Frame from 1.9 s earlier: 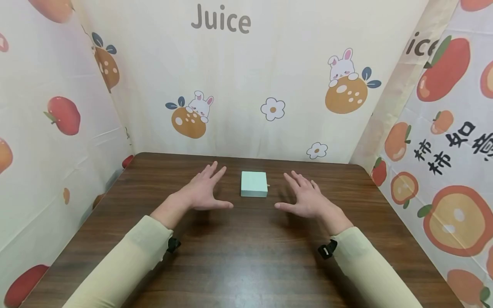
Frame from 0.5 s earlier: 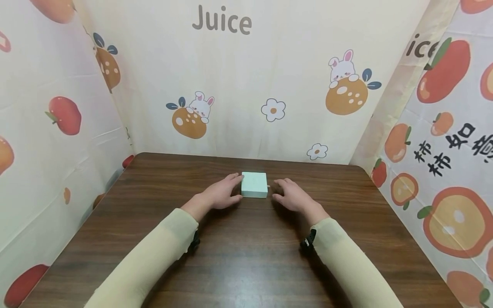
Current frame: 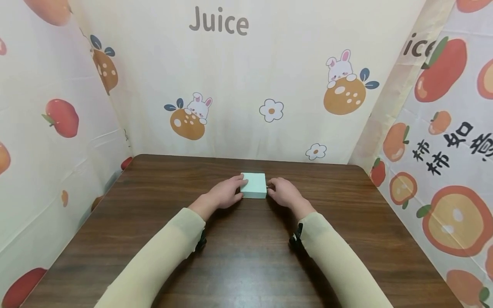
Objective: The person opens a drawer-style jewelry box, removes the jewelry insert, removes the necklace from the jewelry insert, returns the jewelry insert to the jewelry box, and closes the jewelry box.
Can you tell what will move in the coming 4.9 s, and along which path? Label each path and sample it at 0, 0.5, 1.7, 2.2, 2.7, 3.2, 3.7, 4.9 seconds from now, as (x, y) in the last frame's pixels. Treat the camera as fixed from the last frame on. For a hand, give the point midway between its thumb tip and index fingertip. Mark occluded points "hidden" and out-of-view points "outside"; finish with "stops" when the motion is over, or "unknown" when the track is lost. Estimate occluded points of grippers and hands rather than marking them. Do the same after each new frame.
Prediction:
right hand: (268, 187) (268, 186) (268, 188) (271, 187) (274, 187) (278, 187) (279, 188) (283, 188)

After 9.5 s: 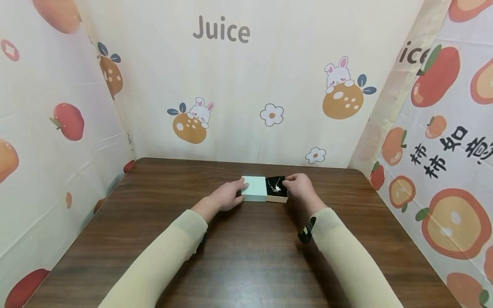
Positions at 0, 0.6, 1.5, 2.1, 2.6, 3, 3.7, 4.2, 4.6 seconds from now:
black jewelry insert: (277, 187) (278, 186) (283, 169) (275, 164) (267, 164) (263, 166) stops
silver pendant necklace: (277, 187) (279, 186) (283, 172) (275, 167) (267, 169) (264, 171) stops
right hand: (286, 182) (288, 184) (294, 167) (288, 162) (280, 162) (276, 163) stops

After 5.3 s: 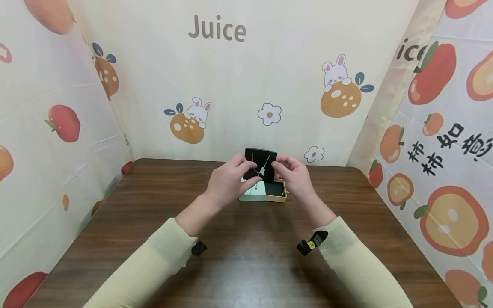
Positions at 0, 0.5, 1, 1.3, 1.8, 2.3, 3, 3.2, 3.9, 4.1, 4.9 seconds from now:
silver pendant necklace: (262, 169) (261, 169) (261, 169) (261, 168) (259, 162) (256, 152) (245, 140) (244, 138) (233, 129) (232, 128) (229, 127)
left hand: (258, 174) (259, 173) (263, 175) (262, 174) (259, 165) (253, 153) (242, 136) (239, 133) (221, 120) (219, 119) (213, 116)

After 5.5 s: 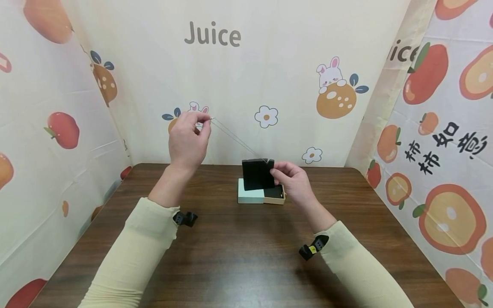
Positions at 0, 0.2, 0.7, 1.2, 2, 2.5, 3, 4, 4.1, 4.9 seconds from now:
silver pendant necklace: (223, 130) (223, 130) (210, 126) (207, 134) (201, 154) (203, 162) (200, 169) (205, 191) stops
left hand: (207, 117) (206, 117) (201, 114) (201, 126) (196, 149) (198, 157) (195, 163) (199, 183) (199, 185) (196, 191)

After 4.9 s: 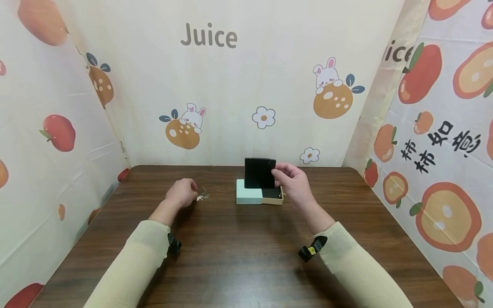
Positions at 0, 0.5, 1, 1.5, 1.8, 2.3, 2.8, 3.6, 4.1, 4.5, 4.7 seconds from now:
black jewelry insert: (260, 173) (260, 172) (259, 173) (261, 173) (261, 171) (265, 172) (273, 178) (277, 185) (276, 186) (273, 187) (272, 188)
left hand: (194, 192) (214, 189) (236, 195) (242, 196) stops
right hand: (273, 171) (273, 169) (272, 171) (273, 170) (274, 169) (276, 168) (284, 174) (289, 183) (289, 186) (284, 187) (281, 189)

